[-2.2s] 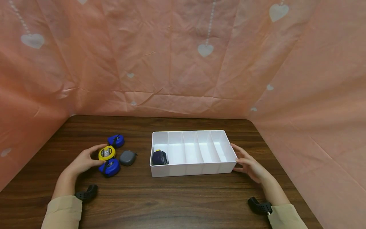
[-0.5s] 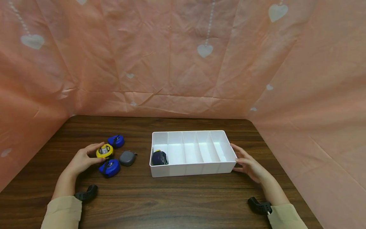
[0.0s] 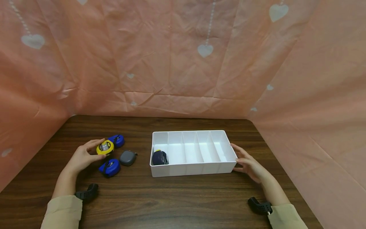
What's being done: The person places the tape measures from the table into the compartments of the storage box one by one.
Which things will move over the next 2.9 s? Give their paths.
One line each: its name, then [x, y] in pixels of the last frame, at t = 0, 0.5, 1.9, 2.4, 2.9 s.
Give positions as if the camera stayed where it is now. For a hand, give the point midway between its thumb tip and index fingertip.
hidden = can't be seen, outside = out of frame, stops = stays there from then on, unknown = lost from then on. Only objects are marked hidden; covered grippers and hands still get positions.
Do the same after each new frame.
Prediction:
yellow tape measure: [105, 148] [106, 147] [109, 140] [112, 139] [119, 139]
left hand: [109, 147] [110, 145] [115, 140] [116, 139] [123, 139]

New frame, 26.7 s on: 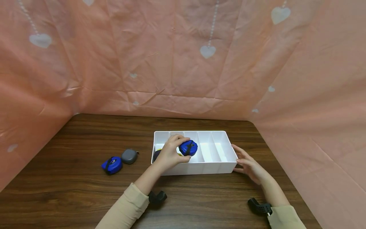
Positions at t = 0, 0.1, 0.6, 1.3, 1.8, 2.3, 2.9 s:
blue tape measure: [188, 148] [189, 149] [192, 153] [194, 155] [194, 156] stops
left hand: [194, 149] [195, 150] [197, 153] [199, 154] [200, 154] [198, 159] [199, 157]

